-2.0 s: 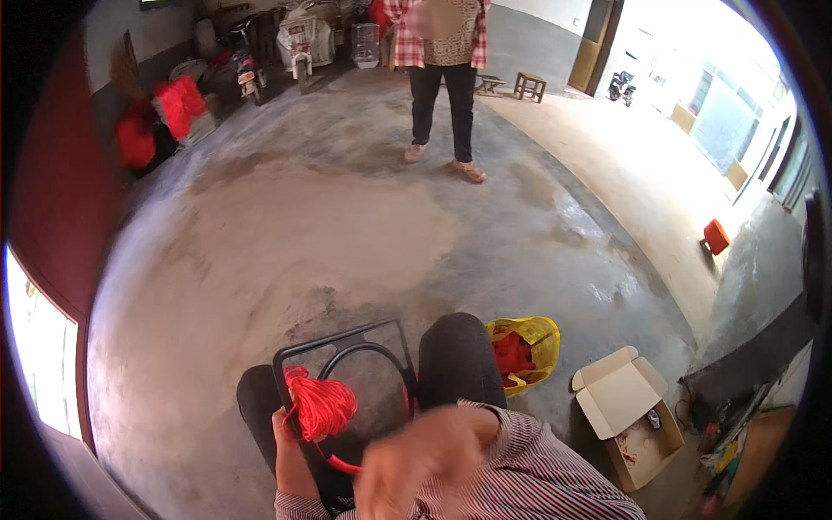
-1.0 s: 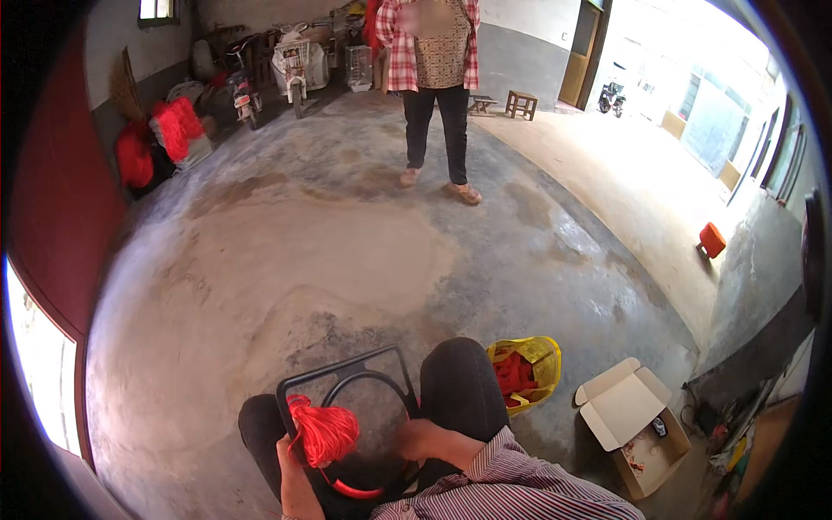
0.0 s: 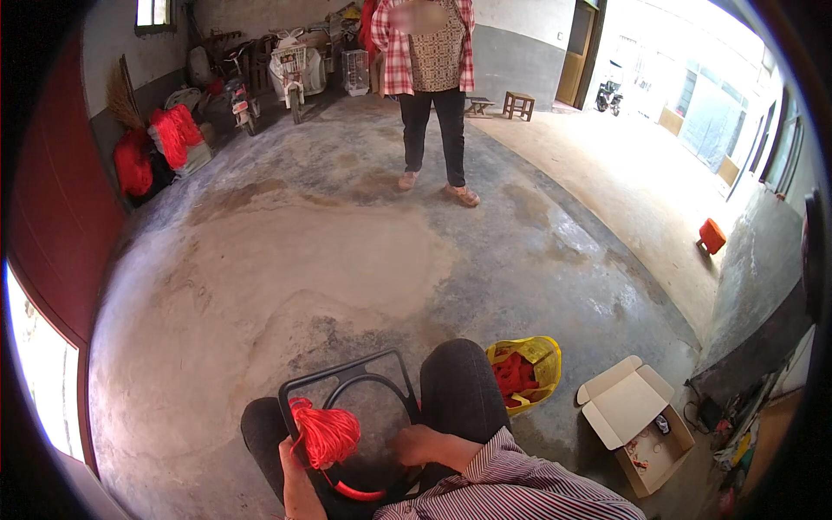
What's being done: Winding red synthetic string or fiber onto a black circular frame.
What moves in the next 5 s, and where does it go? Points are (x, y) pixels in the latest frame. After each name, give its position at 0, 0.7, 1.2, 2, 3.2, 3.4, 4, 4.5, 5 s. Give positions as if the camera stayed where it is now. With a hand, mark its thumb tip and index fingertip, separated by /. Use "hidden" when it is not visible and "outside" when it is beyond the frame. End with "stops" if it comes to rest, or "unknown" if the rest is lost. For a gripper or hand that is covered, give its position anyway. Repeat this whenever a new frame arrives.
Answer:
black plastic frame with inner ring: (358, 428) (349, 424) (355, 425) (357, 426) (357, 426) (357, 426) (355, 425) (361, 424) (334, 438)
bundle of red string: (328, 433) (307, 432) (324, 431) (326, 427) (327, 428) (326, 428) (325, 427) (342, 468) (327, 416)
left hand: (293, 430)/(303, 425) (294, 417)/(314, 419) (287, 429)/(308, 420) (286, 426)/(304, 423) (287, 422)/(306, 418) (289, 423)/(307, 418) (289, 419)/(306, 413) (308, 461)/(306, 447) (262, 461)/(313, 457)
right hand: (398, 455)/(398, 448) (463, 348)/(478, 309) (410, 424)/(408, 411) (408, 423)/(409, 409) (409, 422)/(411, 408) (407, 422)/(408, 408) (407, 420)/(409, 407) (354, 422)/(343, 428) (352, 387)/(336, 388)

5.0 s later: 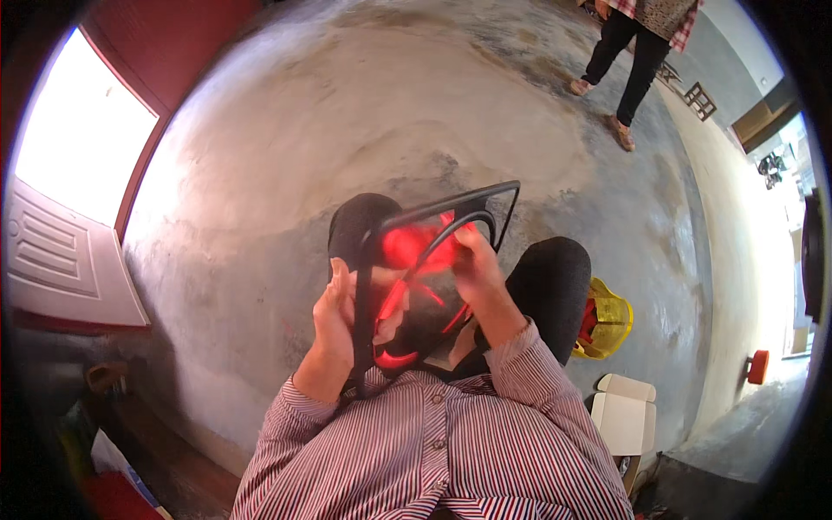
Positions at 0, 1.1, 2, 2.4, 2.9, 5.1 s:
black plastic frame with inner ring: (422, 273) (447, 284) (430, 271) (414, 275) (448, 284) (464, 293)
bundle of red string: (419, 247) (431, 291) (585, 310) (525, 297) (431, 308) (510, 272)
left hand: (334, 261)/(397, 283) (386, 265)/(407, 268) (376, 258)/(387, 257) (374, 258)/(380, 246) (398, 285)/(426, 273) (403, 281)/(435, 293)
right hand: (465, 232)/(445, 224) (430, 266)/(437, 240) (626, 275)/(584, 271) (549, 265)/(521, 253) (486, 266)/(461, 258) (556, 275)/(528, 241)

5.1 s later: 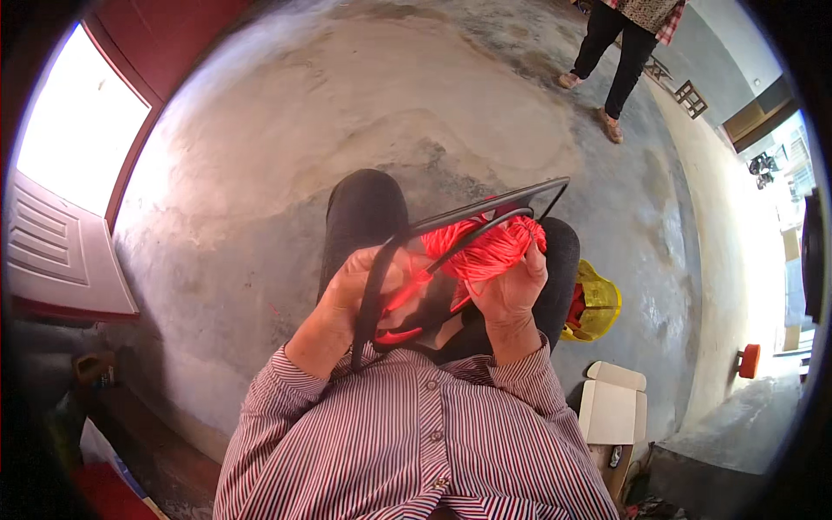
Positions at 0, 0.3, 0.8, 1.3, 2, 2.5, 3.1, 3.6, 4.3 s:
black plastic frame with inner ring: (439, 263) (432, 259) (409, 248) (426, 247) (459, 262) (392, 243) (397, 242) (452, 248) (416, 243)
bundle of red string: (487, 247) (517, 293) (489, 304) (452, 288) (451, 263) (605, 336) (581, 285) (430, 287) (610, 325)
left hand: (378, 250)/(411, 264) (396, 262)/(404, 257) (377, 254)/(381, 228) (365, 238)/(391, 247) (367, 243)/(421, 260) (363, 239)/(366, 212) (361, 234)/(374, 224) (394, 271)/(423, 260) (368, 243)/(384, 232)
right hand: (534, 249)/(505, 216) (556, 276)/(511, 268) (527, 272)/(468, 259) (477, 270)/(468, 231) (486, 233)/(450, 208) (637, 309)/(616, 319) (612, 266)/(593, 255) (490, 248)/(469, 242) (653, 293)/(622, 300)

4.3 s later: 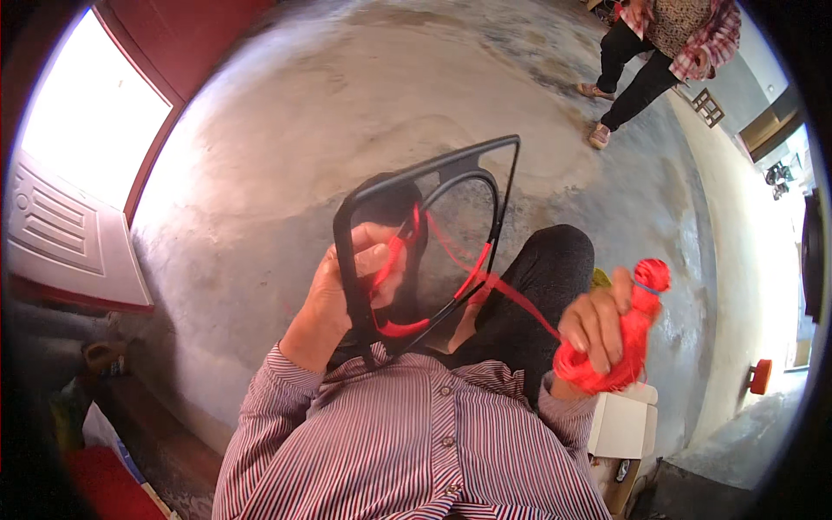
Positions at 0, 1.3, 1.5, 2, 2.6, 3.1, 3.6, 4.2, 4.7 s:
black plastic frame with inner ring: (426, 244) (501, 281) (471, 268) (416, 251) (466, 247) (450, 253) (413, 242) (458, 255) (481, 271)
bundle of red string: (619, 333) (449, 319) (457, 235) (586, 330) (443, 281) (497, 282) (562, 286) (418, 276) (443, 295)
left hand: (379, 243)/(395, 234) (419, 283)/(447, 264) (374, 252)/(439, 281) (384, 253)/(388, 224) (399, 269)/(434, 255) (382, 246)/(426, 261) (378, 242)/(386, 230) (392, 250)/(413, 243) (412, 259)/(446, 251)
right hand: (663, 301)/(631, 307) (451, 281)/(420, 263) (512, 253)/(492, 231) (629, 310)/(596, 290) (496, 262)/(478, 235) (524, 254)/(498, 238) (589, 257)/(562, 254) (476, 257)/(475, 221) (466, 251)/(418, 230)

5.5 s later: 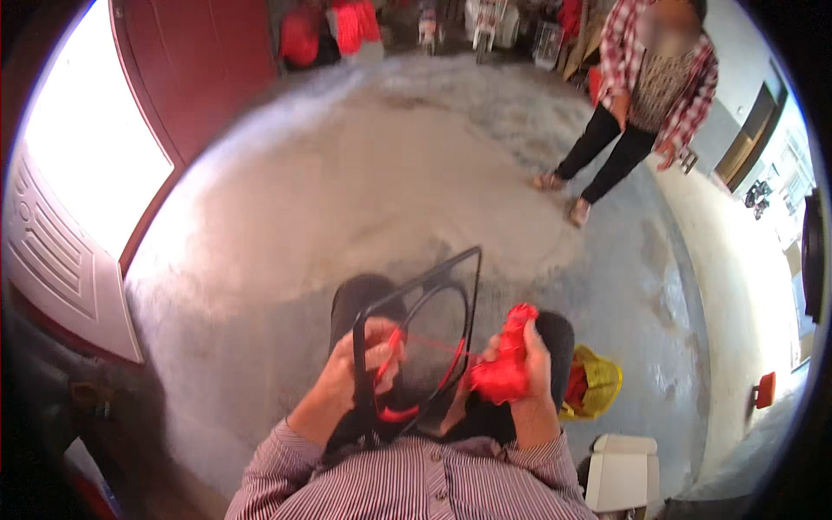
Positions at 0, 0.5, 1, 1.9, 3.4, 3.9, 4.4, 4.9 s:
black plastic frame with inner ring: (419, 341) (440, 344) (482, 351) (506, 353) (486, 358) (502, 357) (499, 359) (492, 358)
bundle of red string: (507, 357) (427, 339) (466, 338) (488, 333) (465, 340) (483, 341) (479, 342) (473, 343)
left hand: (388, 345)/(394, 332) (407, 318)/(421, 329) (443, 320)/(454, 327) (469, 321)/(477, 331) (435, 317)/(442, 331) (462, 321)/(469, 336) (461, 323)/(466, 341) (445, 321)/(455, 336)
right hand: (531, 326)/(508, 325) (467, 336)/(464, 305) (613, 313)/(628, 284) (554, 344)/(559, 332) (598, 311)/(624, 285) (559, 334)/(565, 322) stops

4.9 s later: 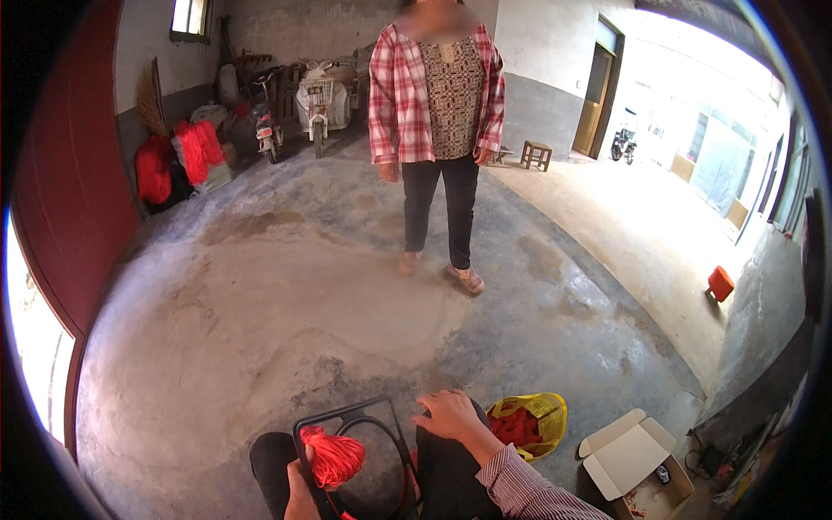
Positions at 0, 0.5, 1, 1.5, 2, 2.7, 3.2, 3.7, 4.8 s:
black plastic frame with inner ring: (360, 465) (358, 465) (356, 464) (357, 464) (360, 468) (364, 468) (358, 468) (350, 463) (330, 487)
bundle of red string: (333, 458) (332, 457) (331, 457) (332, 457) (336, 458) (342, 455) (332, 459) (326, 456) (372, 460)
left hand: (295, 446)/(312, 457) (303, 446)/(317, 459) (300, 446)/(313, 457) (302, 444)/(316, 458) (310, 448)/(320, 451) (317, 448)/(327, 448) (300, 448)/(315, 454) (297, 451)/(319, 453) (270, 489)/(306, 484)
right hand: (415, 417)/(422, 402) (413, 417)/(420, 402) (411, 416)/(419, 402) (412, 413)/(421, 400) (413, 417)/(421, 404) (423, 410)/(430, 398) (415, 372)/(447, 315) (371, 444)/(367, 435) (394, 427)/(371, 431)

